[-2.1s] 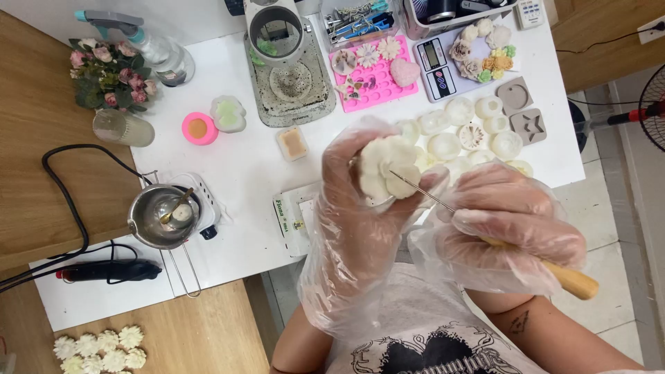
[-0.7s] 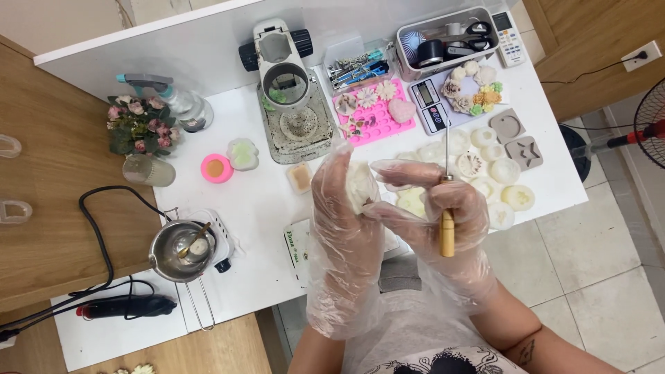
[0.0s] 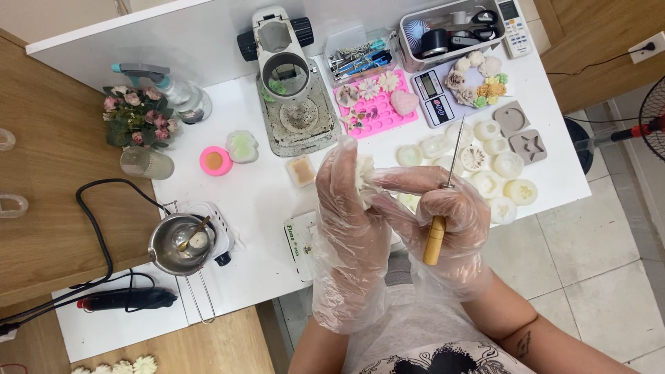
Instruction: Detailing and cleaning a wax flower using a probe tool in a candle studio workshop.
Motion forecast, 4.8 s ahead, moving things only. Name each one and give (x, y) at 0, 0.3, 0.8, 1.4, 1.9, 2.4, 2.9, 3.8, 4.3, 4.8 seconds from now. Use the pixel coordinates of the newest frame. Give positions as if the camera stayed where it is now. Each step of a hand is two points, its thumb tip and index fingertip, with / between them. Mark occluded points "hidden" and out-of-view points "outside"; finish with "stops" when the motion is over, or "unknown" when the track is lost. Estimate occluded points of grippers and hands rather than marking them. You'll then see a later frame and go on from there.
white wax flower: (364, 181) (367, 180) (372, 179) (369, 181) (367, 181) (361, 178) (348, 215) (336, 222) hidden hidden
wooden-handled metal probe: (446, 193) (449, 193) (461, 193) (457, 187) (457, 188) (455, 181) (462, 175) (434, 185) (430, 214) (396, 212)
left hand: (381, 185)/(350, 149) (385, 182)/(353, 145) (389, 181)/(358, 146) (389, 185)/(353, 153) (385, 184)/(351, 154) (378, 175)/(350, 147) (377, 224)/(351, 195) (363, 236)/(335, 204) (372, 218)/(356, 200) (343, 220)/(338, 214)
right hand: (372, 207)/(428, 211) (373, 210)/(430, 212) (385, 202)/(439, 211) (386, 213)/(435, 208) (385, 205)/(433, 210) (389, 197)/(435, 201) (398, 185)/(442, 189) (388, 199)/(419, 201) (376, 219)/(409, 229) (353, 224)/(381, 229)

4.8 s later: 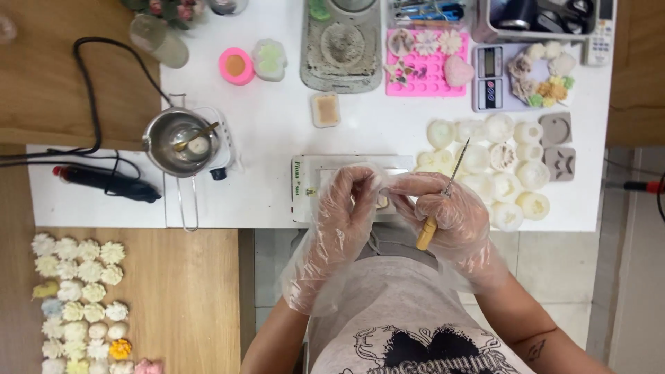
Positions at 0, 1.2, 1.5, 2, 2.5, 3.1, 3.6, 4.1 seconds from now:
wooden-handled metal probe: (445, 194) (434, 144) (385, 185) (310, 225) (277, 221) (225, 205) (226, 202) (208, 159)
left hand: (379, 185)/(375, 177) (194, 145)/(180, 154) (301, 182)/(320, 193) (259, 220)/(279, 234) (218, 238)/(235, 255) (191, 235)/(200, 232) (183, 241)/(187, 229) (165, 208)/(166, 189)
right hand: (389, 192)/(424, 207) (379, 158)/(412, 165) (339, 196)/(372, 196) (290, 245)/(279, 226) (252, 240)/(269, 239) (207, 241)/(218, 222) (210, 230)/(206, 221) (187, 181)/(186, 174)

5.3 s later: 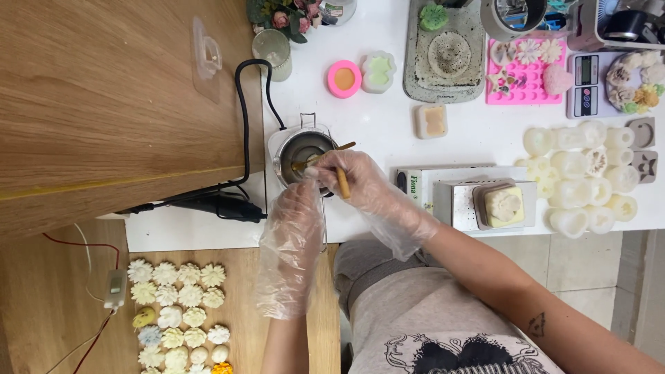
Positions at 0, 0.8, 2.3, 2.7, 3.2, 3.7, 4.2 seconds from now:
white wax flower: (505, 205) (505, 205) (505, 205) (505, 205) (505, 205) (505, 205) (506, 225)
wooden-handled metal probe: (337, 164) (338, 162) (558, 262) (586, 281) (562, 265) (595, 242) (650, 244)
short white candle wick: hidden hidden hidden (541, 278) (538, 273) (550, 245) (606, 248)
left hand: (310, 198)/(310, 179) (310, 184)/(319, 181) (491, 254)/(499, 265) (538, 283)/(536, 293) (553, 278)/(549, 288) (534, 264)/(483, 223) (521, 235)/(505, 202)
right hand: (317, 175)/(314, 172) (319, 174)/(313, 173) (531, 274)/(520, 261) (563, 293)/(552, 284) (540, 281)/(536, 273) (565, 247)/(560, 246) (620, 248)/(615, 247)

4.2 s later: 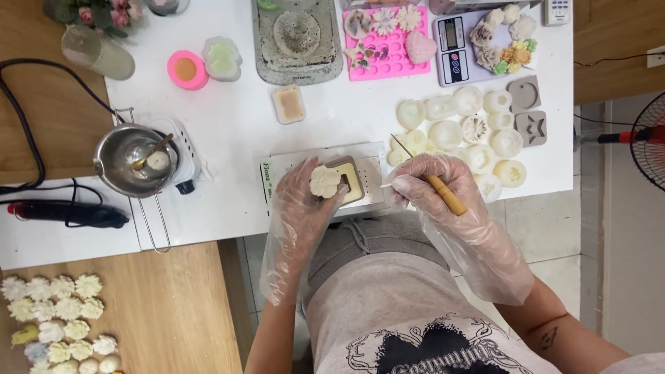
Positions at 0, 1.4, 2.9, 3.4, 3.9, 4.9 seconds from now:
white wax flower: (325, 182) (477, 117) (443, 116) (436, 146) (436, 155) (441, 152)
wooden-handled metal probe: (427, 175) (638, 142) outside (611, 148) (564, 230) (540, 224)
short white candle wick: (388, 186) (499, 128) (461, 128) (452, 153) (444, 178) hidden
left hand: (345, 190)/(315, 157) (486, 152)/(494, 54) (472, 147)/(427, 53) (473, 224)/(438, 91) (472, 205)/(457, 108) (462, 192)/(458, 103)
right hand: (399, 183)/(396, 184) (510, 163)/(549, 127) (519, 157)/(567, 87) (600, 155)/(602, 141) (534, 222)/(509, 207) (503, 222)/(486, 212)

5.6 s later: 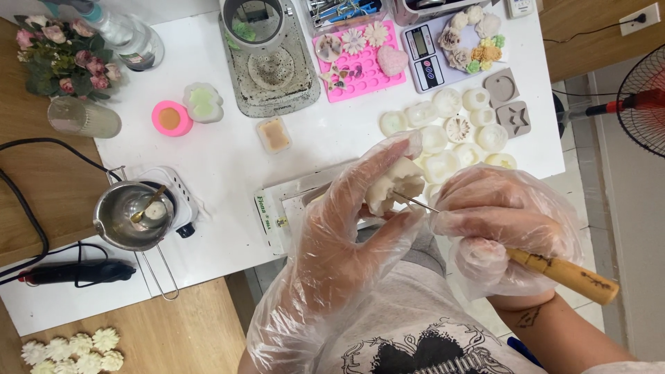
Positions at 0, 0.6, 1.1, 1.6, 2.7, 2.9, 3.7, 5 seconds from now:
white wax flower: (395, 186) (397, 186) (397, 191) (407, 208) (383, 173) (384, 174) (402, 236) (411, 248)
wooden-handled metal probe: (496, 244) (499, 241) (489, 242) (520, 233) (463, 166) (462, 180) (523, 197) (536, 226)
short white candle wick: hidden (410, 205) (409, 208) (416, 217) hidden hidden (412, 250) (421, 266)
left hand: (420, 219)/(404, 137) (427, 227)/(404, 139) (432, 230)/(408, 146) (430, 217)/(423, 164) (421, 216)/(390, 121) (410, 182)/(396, 133) (447, 244)/(433, 191) (436, 253)/(437, 203)
right hand: (458, 259)/(447, 233) (471, 255)/(461, 223) (451, 242)/(441, 229) (499, 236)/(471, 224) (434, 166)/(440, 154) (429, 180)/(443, 165) (530, 185)/(505, 204) (547, 233)/(502, 232)

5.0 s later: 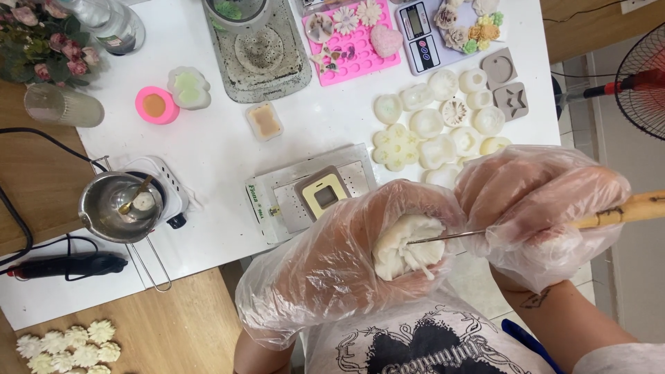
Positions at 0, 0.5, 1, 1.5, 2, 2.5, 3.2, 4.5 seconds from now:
white wax flower: (408, 246) (405, 242) (389, 224) (404, 224) (400, 240) (407, 239) (408, 237) (400, 240)
wooden-handled metal probe: (540, 225) (548, 253) (576, 254) (553, 287) (560, 277) (538, 279) (532, 274) (527, 296)
short white candle wick: (419, 265) (415, 259) (396, 234) (420, 244) hidden hidden hidden hidden
left hand: (434, 250)/(436, 199) (435, 270)/(442, 221) (435, 228)/(411, 197) (442, 255)/(377, 157) (441, 254)/(415, 189) (432, 234)/(408, 180) (357, 200)/(344, 177) (381, 205)/(370, 186)
right hand: (553, 235)/(504, 230) (547, 277)/(522, 262) (600, 309)/(556, 269) (584, 328)/(539, 284) (626, 309)/(554, 270) (523, 297)/(508, 251) (451, 221)/(451, 194) (445, 219)/(421, 218)

